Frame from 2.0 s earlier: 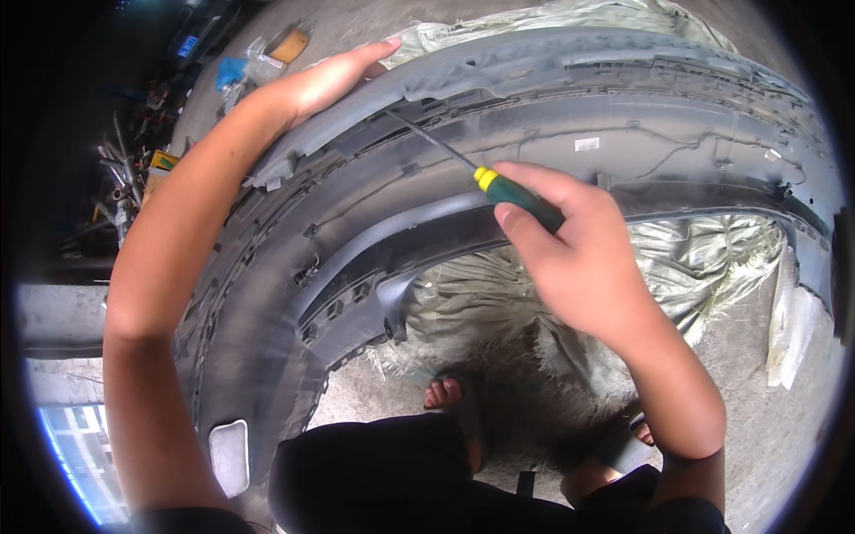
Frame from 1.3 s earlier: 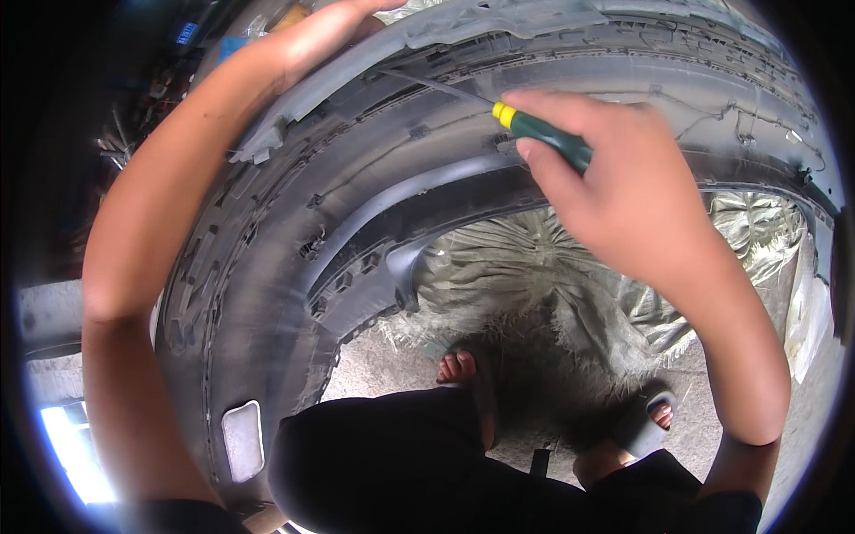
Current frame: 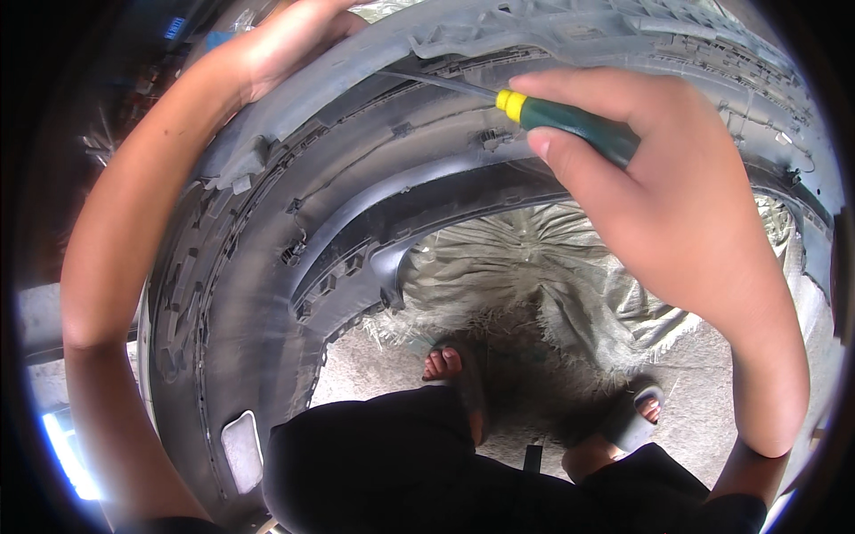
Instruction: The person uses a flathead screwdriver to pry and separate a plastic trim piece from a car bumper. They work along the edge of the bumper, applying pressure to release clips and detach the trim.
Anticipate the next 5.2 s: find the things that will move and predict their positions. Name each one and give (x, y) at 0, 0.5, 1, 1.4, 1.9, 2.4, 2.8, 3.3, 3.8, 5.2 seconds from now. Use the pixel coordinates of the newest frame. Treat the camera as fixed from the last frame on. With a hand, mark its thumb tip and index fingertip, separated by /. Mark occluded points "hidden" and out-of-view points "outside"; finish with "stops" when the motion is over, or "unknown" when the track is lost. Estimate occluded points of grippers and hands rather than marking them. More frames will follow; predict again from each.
green and yellow flathead screwdriver: (509, 103) (524, 104) (503, 121) (491, 134) (506, 134) (489, 152) (471, 168) (473, 162) (465, 232) (512, 145)
long gray plastic trim strip: (488, 24) (494, 32) (474, 38) (429, 41) (421, 32) (412, 14) (413, 5) (422, 7) (431, 1) (464, 25)
dark gray car bumper: (488, 123) (496, 126) (481, 131) (480, 133) (491, 114) (497, 110) (504, 114) (496, 110) (497, 113) (490, 111)
left hand: outside/(383, 28) outside/(389, 47) outside/(410, 28) (409, 2)/(415, 26) outside/(409, 20) (400, 0)/outside outside/(388, 6) outside/(386, 27) outside/(383, 37) outside/(363, 4)
right hand: (542, 132)/(519, 84) (547, 122)/(520, 69) (556, 163)/(518, 112) (568, 183)/(516, 131) (526, 158)/(505, 135) (496, 175)/(491, 141) (480, 188)/(475, 163) (489, 199)/(477, 181) (482, 265)/(469, 239) (533, 173)/(507, 131)

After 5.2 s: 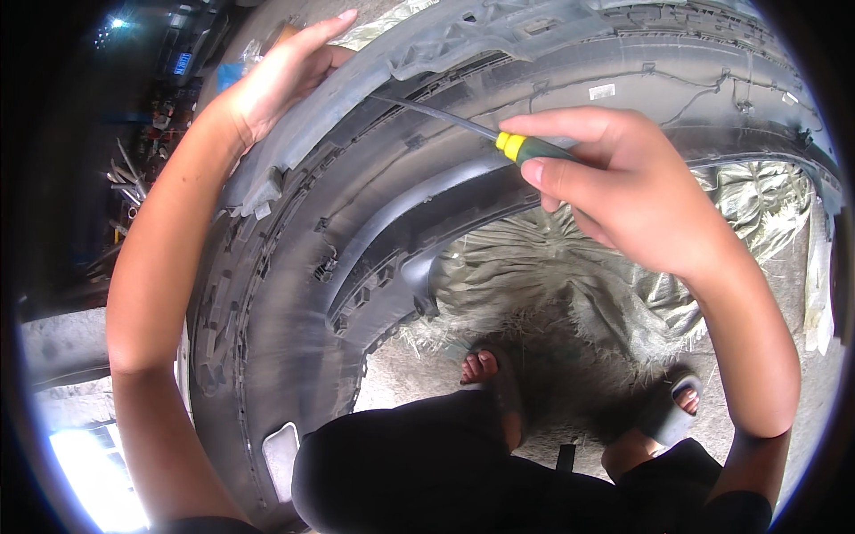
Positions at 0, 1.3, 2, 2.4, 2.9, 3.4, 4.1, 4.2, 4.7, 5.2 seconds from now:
green and yellow flathead screwdriver: (509, 144) (516, 124) (493, 161) (474, 178) (471, 159) (478, 168) (461, 167) (460, 168) (503, 162) (479, 214)
long gray plastic trim strip: (454, 33) (445, 39) (375, 51) (394, 40) (408, 28) (404, 21) (460, 13) (459, 12) (456, 25) (490, 25)
left hand: (351, 12)/(356, 27) outside/(383, 53) outside/(392, 43) outside/(381, 36) (359, 6)/(369, 44) (349, 6)/(369, 40) (346, 18)/(368, 53) (345, 17)/(368, 54) (356, 19)/(367, 54) (374, 34)/(386, 62)
right hand: (532, 168)/(504, 131) (548, 160)/(523, 131) (512, 182)/(486, 139) (484, 204)/(463, 170) (501, 190)/(487, 172) (489, 195)/(465, 160) (463, 185)/(460, 171) (460, 182)/(459, 171) (522, 192)/(500, 154) (498, 253)/(474, 201)

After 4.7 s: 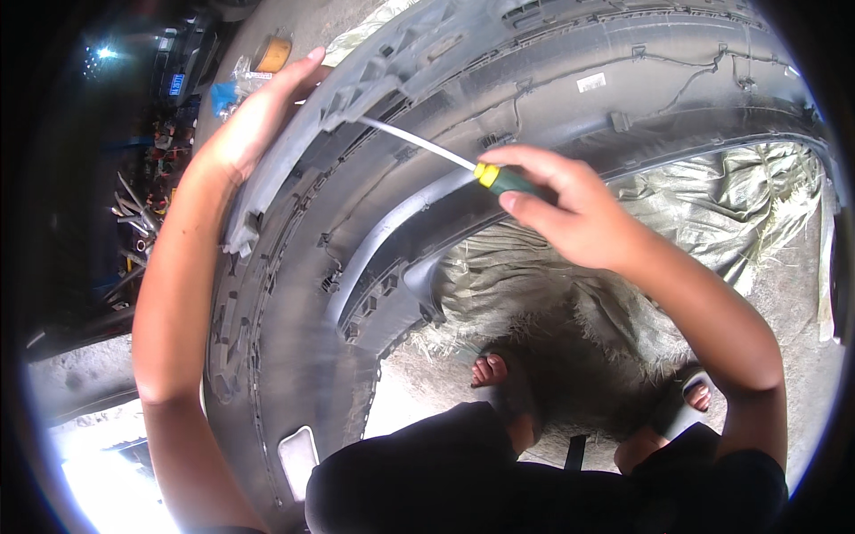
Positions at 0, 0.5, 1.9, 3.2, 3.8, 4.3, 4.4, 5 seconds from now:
green and yellow flathead screwdriver: (485, 174) (453, 236) (407, 249) (451, 223) (510, 230) (550, 228) (560, 207) (567, 180)
long gray plastic trim strip: (421, 37) (476, 25) (496, 17) (409, 7) outside (528, 9) stops
dark gray car bumper: (488, 113) (503, 113) (505, 112) (486, 109) (489, 106) (501, 122) stops
left hand: (319, 47)/(342, 76) (342, 57)/(364, 80) (335, 54)/(362, 73) (317, 45)/(339, 71) (313, 45)/(307, 56) (347, 216)/(342, 199) (448, 241)/(440, 223) (528, 245)/(521, 223)
right hand: (506, 202)/(482, 165) (473, 275)/(450, 222) (433, 270)/(413, 233) (453, 250)/(451, 218) (512, 261)/(520, 220) (566, 254)/(565, 229) (583, 243)/(580, 219) (581, 196)/(588, 184)

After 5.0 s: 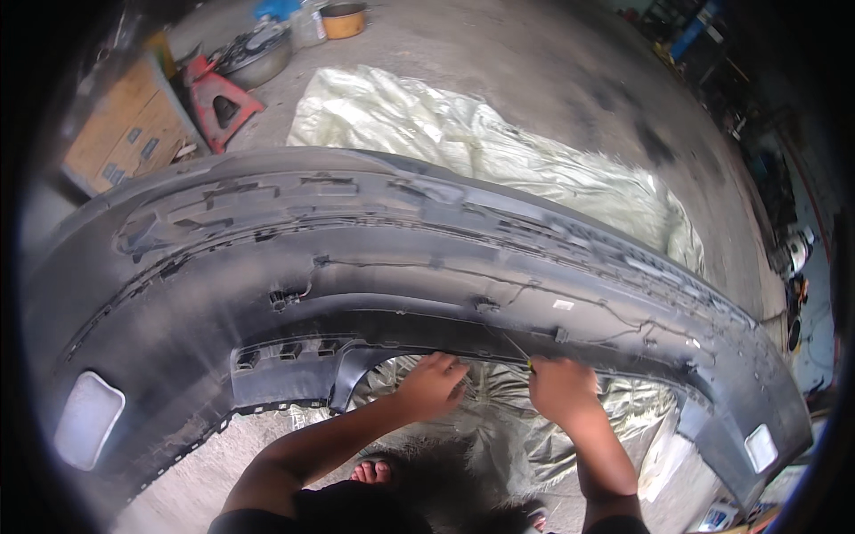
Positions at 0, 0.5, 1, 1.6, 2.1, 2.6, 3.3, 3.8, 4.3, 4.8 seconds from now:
green and yellow flathead screwdriver: (529, 363) (533, 333) (536, 340) (555, 339) (570, 337) (593, 294) (575, 280) (568, 282) (563, 284) (561, 285)
long gray plastic trim strip: (481, 195) (481, 195) (481, 195) (481, 195) (481, 195) (591, 229) (580, 219) (576, 217) (581, 220) (584, 221)
left hand: (460, 388)/(463, 369) (473, 380)/(476, 365) (448, 386)/(456, 374) (577, 183)/(588, 162) (527, 139)/(507, 139) (449, 196)/(475, 136) (448, 178)/(470, 150) (450, 179)/(476, 146) (457, 179)/(483, 138) (468, 185)/(466, 157)
right hand: (537, 379)/(540, 372) (538, 337)/(545, 341) (551, 359)/(548, 355) (538, 342)/(531, 328) (580, 347)/(573, 335) (605, 311)/(600, 293) (587, 306)/(579, 283) (582, 312)/(569, 283) (577, 316)/(566, 287) (573, 318)/(565, 291)

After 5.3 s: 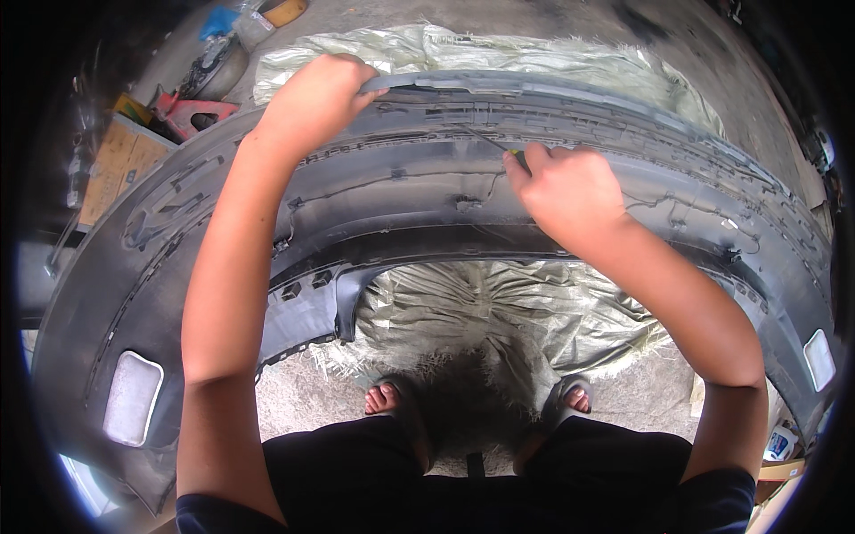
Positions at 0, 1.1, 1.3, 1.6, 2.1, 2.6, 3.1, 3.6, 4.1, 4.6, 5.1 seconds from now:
green and yellow flathead screwdriver: (514, 154) (512, 157) (511, 159) (512, 162) (510, 154) (520, 150) (519, 148) (505, 138) hidden hidden hidden
long gray plastic trim strip: (508, 81) (509, 79) (512, 79) (510, 79) (506, 77) (506, 77) (506, 77) (506, 77) (409, 74) (398, 65) (400, 72)
left hand: (380, 92)/(365, 80) (383, 90)/(358, 82) (381, 91)/(358, 82) (381, 91)/(358, 82) outside (337, 12)/(335, 8) (358, 37)/(349, 29) (361, 92)/(346, 55) (365, 90)/(348, 58) (347, 79)/(345, 54) (350, 79)/(350, 56)
right hand: (540, 185)/(517, 155) (533, 187)/(527, 171) (533, 190)/(515, 163) (534, 194)/(513, 163) (532, 183)/(519, 160) (545, 180)/(517, 151) (542, 176)/(524, 156) (547, 166)/(531, 151) (549, 179)/(550, 173) (551, 180)/(551, 175) (555, 176)/(554, 168)

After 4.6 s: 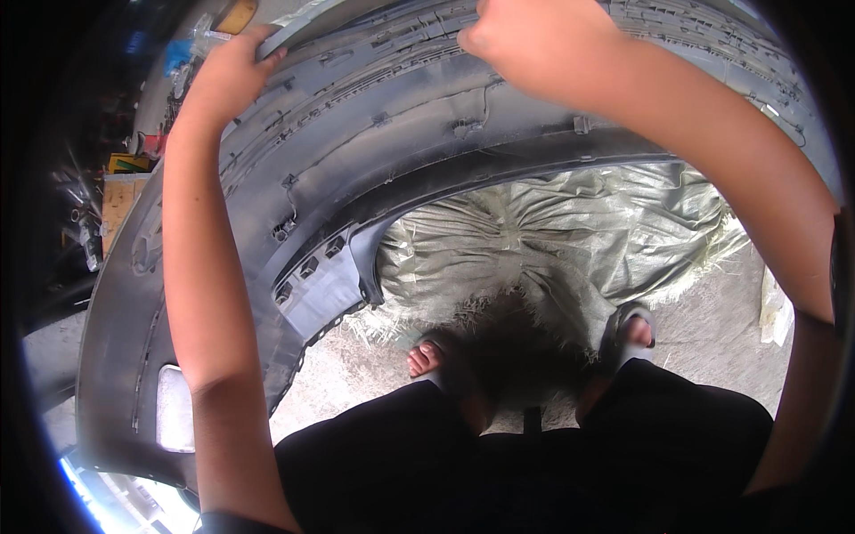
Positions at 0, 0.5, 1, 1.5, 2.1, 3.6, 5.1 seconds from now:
green and yellow flathead screwdriver: hidden hidden (467, 40) (462, 33) hidden (471, 100) (495, 63)
long gray plastic trim strip: (310, 13) (314, 18) (314, 19) (314, 22) (289, 42) outside (329, 17)
left hand: (281, 50)/(272, 29) (281, 48)/(276, 28) (282, 49)/(278, 32) (283, 50)/(277, 40) (278, 66)/(267, 66) (299, 57)/(293, 50) (280, 56)/(261, 63)
right hand: (528, 65)/(529, 61) (531, 58)/(529, 52) (515, 65)/(504, 45) (514, 61)/(502, 46) (484, 86)/(473, 73) (480, 123)/(474, 92) (491, 62)/(500, 80)

